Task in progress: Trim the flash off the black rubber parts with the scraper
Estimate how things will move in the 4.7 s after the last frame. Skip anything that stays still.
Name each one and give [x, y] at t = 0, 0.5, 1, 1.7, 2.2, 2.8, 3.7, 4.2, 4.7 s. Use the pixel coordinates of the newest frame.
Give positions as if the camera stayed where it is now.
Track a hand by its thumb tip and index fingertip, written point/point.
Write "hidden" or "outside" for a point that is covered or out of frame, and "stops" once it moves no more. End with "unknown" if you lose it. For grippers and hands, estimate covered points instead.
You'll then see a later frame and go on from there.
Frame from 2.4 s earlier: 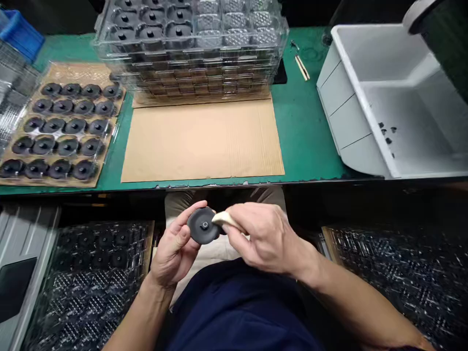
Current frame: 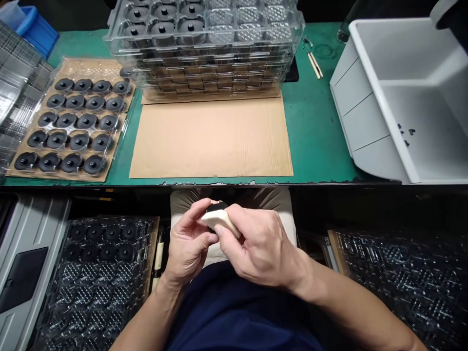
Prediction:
cream scraper: [218, 219] [238, 184] [281, 141] stops
black rubber disc: [216, 211] [204, 219] [234, 234] [227, 230] [215, 203] [219, 203] [227, 232] [229, 226] [231, 248]
left hand: [220, 233]/[207, 201] [191, 226]/[195, 197] [244, 240]/[240, 220] [241, 223]/[234, 221] [178, 193]/[209, 183] [192, 197]/[213, 190] [214, 246]/[229, 252] [227, 236]/[235, 235] [233, 248]/[229, 249]
right hand: [225, 232]/[236, 241] [242, 190]/[247, 197] [281, 145]/[285, 148] [280, 145]/[285, 148] [280, 146]/[285, 149] [280, 146]/[285, 149] [280, 146]/[285, 149] [278, 147]/[284, 150] [274, 148]/[286, 156]

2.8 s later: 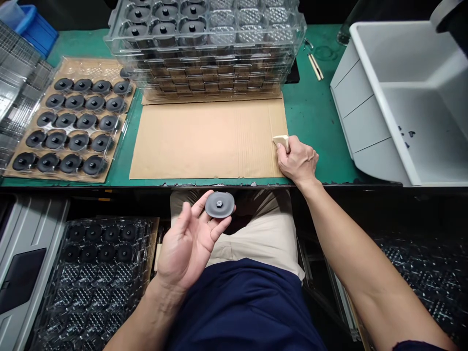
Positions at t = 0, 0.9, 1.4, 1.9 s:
black rubber disc: [219, 205] [228, 234] [229, 228] [231, 249]
left hand: [192, 199]/[214, 191] [214, 249]/[230, 255] [227, 237]/[236, 237] [234, 250]/[229, 250]

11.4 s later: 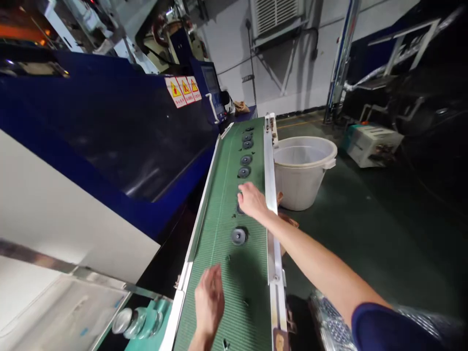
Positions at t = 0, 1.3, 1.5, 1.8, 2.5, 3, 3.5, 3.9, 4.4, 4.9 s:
black rubber disc: [239, 236] outside hidden hidden hidden hidden hidden hidden hidden hidden
black rubber disc: hidden [225, 312] outside outside outside stops
left hand: [221, 256]/[221, 252] outside outside unknown
right hand: [240, 195]/[238, 191] [228, 320]/[226, 296] outside outside unknown

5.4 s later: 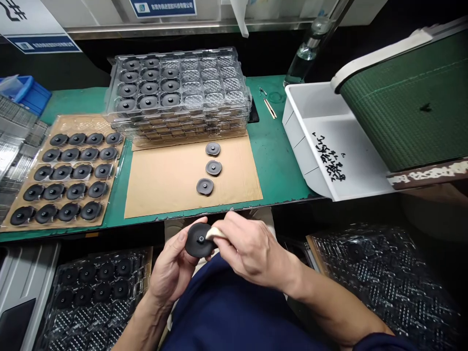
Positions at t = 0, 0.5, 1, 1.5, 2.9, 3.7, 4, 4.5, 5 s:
cream scraper: [216, 233] [211, 238] [200, 246] [200, 233] [205, 220] [207, 217] [202, 222] [199, 230] [201, 216]
black rubber disc: [200, 240] [209, 251] [205, 257] [199, 242] [182, 221] [194, 233] [197, 236] [202, 244] [190, 229]
left hand: [188, 229]/[202, 220] [201, 234]/[213, 243] [200, 228]/[210, 244] [193, 224]/[206, 233] [169, 225]/[173, 207] [181, 222]/[196, 214] [186, 224]/[198, 228] [193, 224]/[203, 236] [178, 216]/[196, 216]
right hand: [219, 238]/[218, 243] [218, 239]/[216, 239] [208, 248]/[201, 241] [201, 238]/[195, 232] [201, 228]/[202, 230] [208, 226]/[213, 230] [204, 226]/[209, 228] [200, 234]/[203, 231] [200, 223]/[202, 224]

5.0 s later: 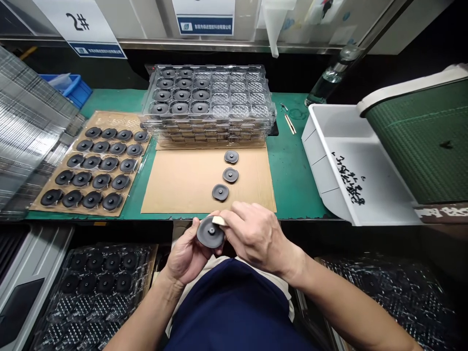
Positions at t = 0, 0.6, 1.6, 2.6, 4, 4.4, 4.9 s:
cream scraper: [219, 220] [215, 217] [204, 237] [215, 228] [195, 238] [207, 224] [213, 207]
black rubber disc: [211, 232] [208, 223] [195, 226] [201, 238] [184, 230] [190, 232] [209, 242]
left hand: [201, 218]/[217, 220] [198, 219]/[204, 212] [183, 230]/[187, 209] [190, 227]/[203, 220] [187, 247]/[173, 215] [183, 243]/[182, 213] [195, 247]/[206, 218]
right hand: [224, 228]/[224, 229] [218, 226]/[222, 229] [209, 237]/[218, 242] [217, 240]/[226, 245] [195, 241]/[207, 251] [209, 229]/[220, 237] [222, 207]/[221, 208]

